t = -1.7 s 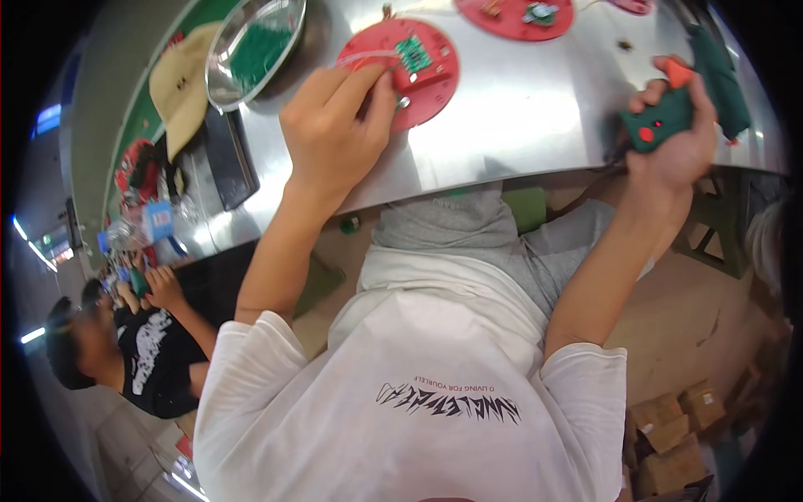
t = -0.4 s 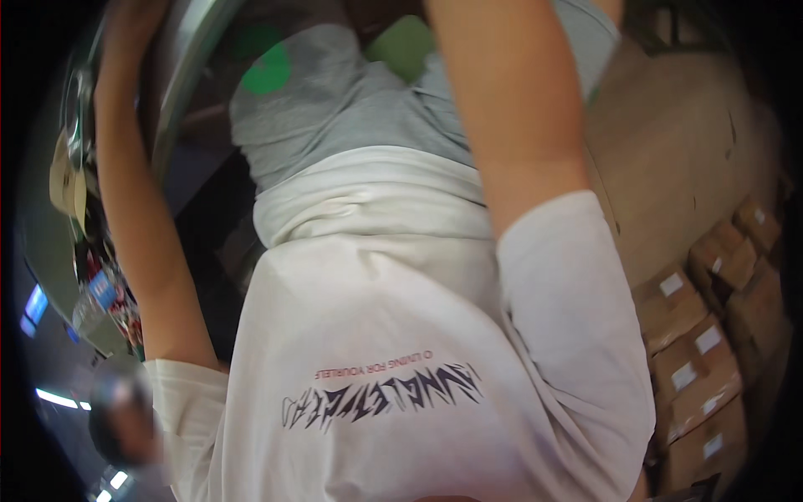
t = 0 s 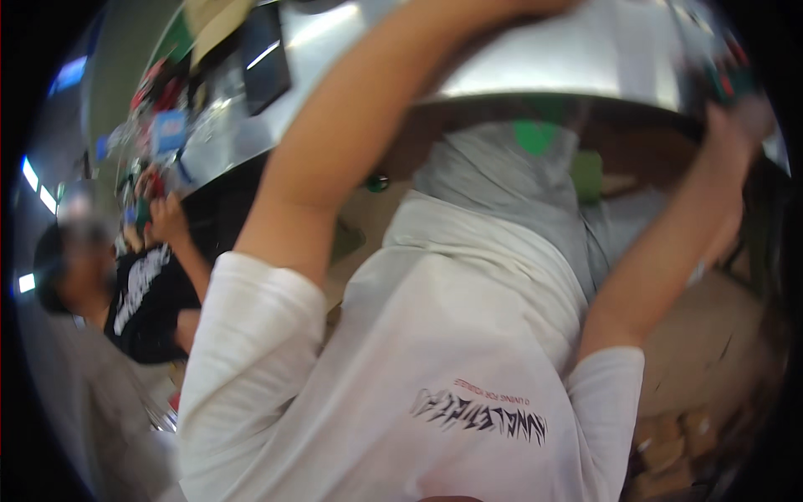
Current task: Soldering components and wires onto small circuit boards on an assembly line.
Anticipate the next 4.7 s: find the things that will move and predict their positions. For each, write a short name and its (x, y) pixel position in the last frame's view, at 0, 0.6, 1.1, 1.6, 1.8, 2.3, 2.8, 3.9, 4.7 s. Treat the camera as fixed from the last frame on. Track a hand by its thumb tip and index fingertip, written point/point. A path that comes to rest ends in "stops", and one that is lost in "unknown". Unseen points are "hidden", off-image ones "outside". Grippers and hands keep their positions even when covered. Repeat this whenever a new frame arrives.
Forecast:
green soldering gun: (730, 80) hidden hidden hidden hidden hidden hidden (689, 59) (720, 55)

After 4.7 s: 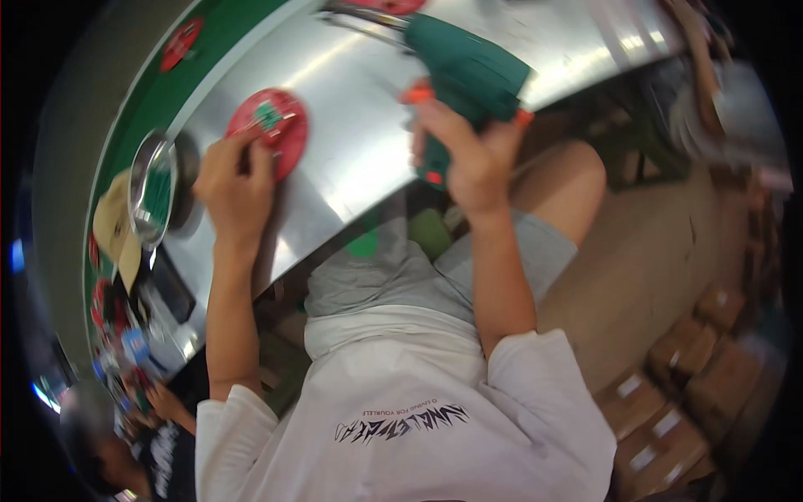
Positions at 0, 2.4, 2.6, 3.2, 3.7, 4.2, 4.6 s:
green soldering gun: (464, 75) (644, 102) (600, 85) (608, 74) (591, 107) (607, 110) (604, 111)
left hand: (255, 143)/(253, 137) (290, 148)/(276, 144) (303, 141)/(283, 131) (295, 140)/(280, 129) (226, 76)/(226, 77) outside outside
right hand: (424, 106)/(414, 84) (635, 105)/(630, 88) (568, 61)/(558, 48) (554, 73)/(547, 63) (532, 107)/(557, 83) (550, 110)/(568, 84) (549, 103)/(567, 82)

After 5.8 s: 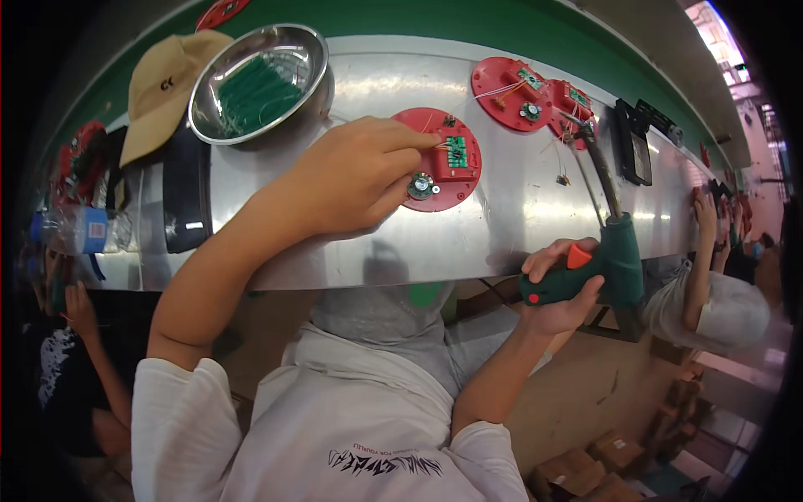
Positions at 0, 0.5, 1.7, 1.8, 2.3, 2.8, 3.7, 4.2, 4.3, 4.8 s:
green soldering gun: (615, 264) (601, 262) (570, 278) (574, 273) (580, 274) (570, 268) (603, 270) (600, 263) (600, 263) (581, 266)
left hand: (400, 179)/(401, 170) (395, 170)/(399, 159) (417, 165)/(425, 155) (414, 164)/(420, 153) (432, 160)/(434, 154) (435, 158)/(434, 156) (433, 156)/(431, 157) (438, 159)/(433, 157) (416, 162)/(416, 155) (416, 168)/(413, 159)
right hand: (601, 282)/(577, 238) (588, 285)/(566, 241) (538, 308)/(536, 261) (545, 304)/(543, 258) (549, 298)/(545, 257) (538, 287)/(537, 247) (580, 290)/(567, 245) (581, 283)/(577, 236) (581, 279)/(578, 236) (555, 281)/(558, 237)

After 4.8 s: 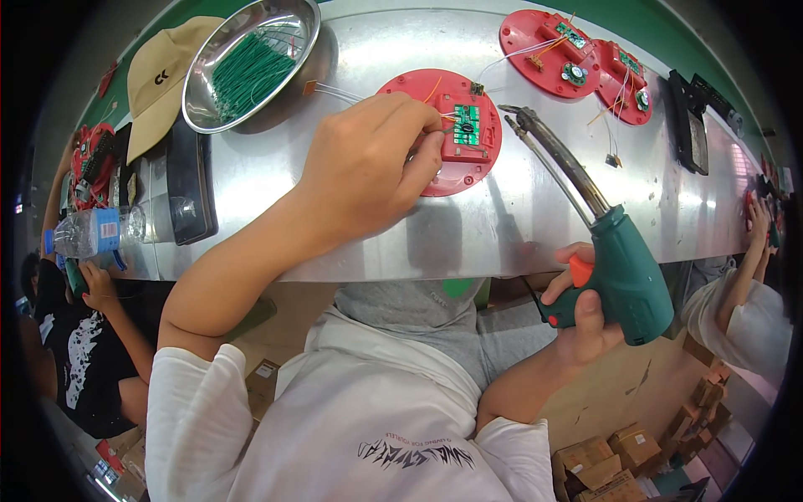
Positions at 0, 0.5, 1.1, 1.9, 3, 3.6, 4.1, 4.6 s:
green soldering gun: (627, 276) (605, 283) (609, 272) (641, 276) (685, 310) (688, 319) (691, 313) (655, 225)
red disc with circuit board: (438, 132) (430, 135) (430, 144) (463, 132) outside stops
red disc with circuit board: hidden hidden hidden outside outside outside (423, 89) (423, 112)
thin green wire: (448, 133) (446, 132) (444, 135) (424, 126) hidden hidden hidden hidden
left hand: (434, 142)/(429, 131) (428, 138)/(427, 129) (432, 136)/(428, 130) (414, 132)/(425, 123) outside outside (413, 55)/(439, 41) (406, 115)/(417, 83)
right hand: (595, 292)/(604, 234) (563, 283)/(585, 252) (575, 294)/(577, 247) (611, 281)/(628, 243) (676, 306)/(673, 277) (679, 314)/(677, 284) (683, 305)/(671, 266) (633, 224)/(617, 195)

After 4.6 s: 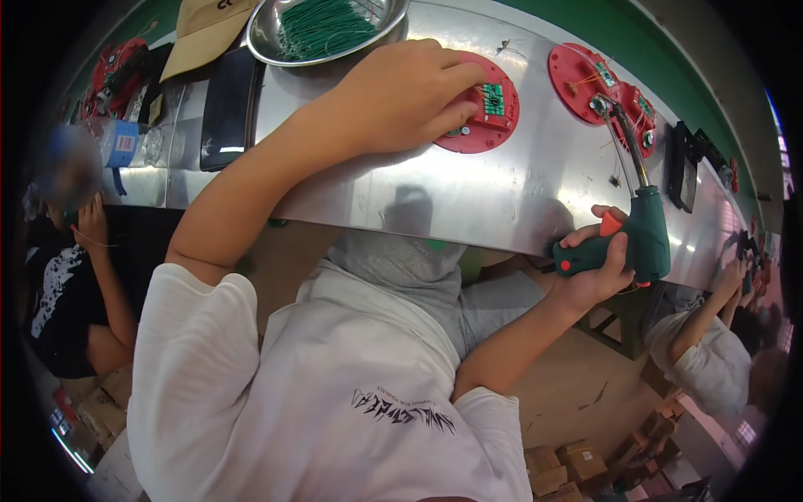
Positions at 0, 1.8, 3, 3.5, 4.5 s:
green soldering gun: (644, 236) (609, 250) (654, 252) (650, 261) (651, 254)
red disc with circuit board: (469, 103) (448, 119) stops
left hand: (463, 101)/(479, 78) outside outside outside (335, 9)/outside
right hand: (626, 231)/(616, 208) (647, 228)/(628, 210) (644, 236)/(640, 223) (647, 252)/(633, 224) (642, 246)/(627, 220)

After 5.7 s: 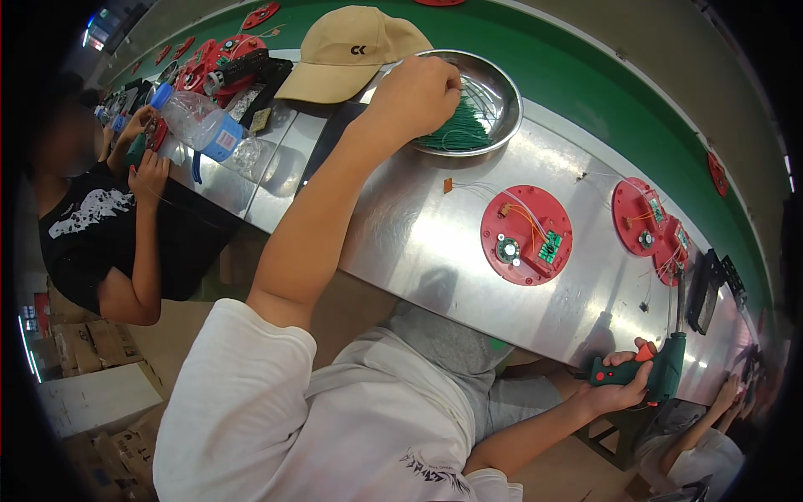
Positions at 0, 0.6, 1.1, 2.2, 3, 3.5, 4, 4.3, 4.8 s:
green soldering gun: (661, 368) (658, 375) (605, 393) (600, 381) (619, 390) (596, 393) (601, 387) (602, 379) (614, 378)
thin green wire: (459, 92) (458, 40) (537, 240) (540, 243) stops
left hand: (451, 90)/(451, 90) (471, 41)/(474, 35) (511, 250)/(524, 247) (518, 244)/(527, 241) (517, 243)/(531, 238) (519, 246)/(532, 242) (517, 246)/(534, 242) (521, 247)/(529, 244) (519, 246)/(536, 240)
right hand: (653, 362)/(645, 340) (647, 366)/(645, 343) (572, 394)/(592, 353) (566, 384)/(571, 366) (594, 393)/(607, 355) (574, 394)/(574, 369) (573, 390)/(577, 365) (574, 383)/(579, 359) (592, 384)/(605, 350)

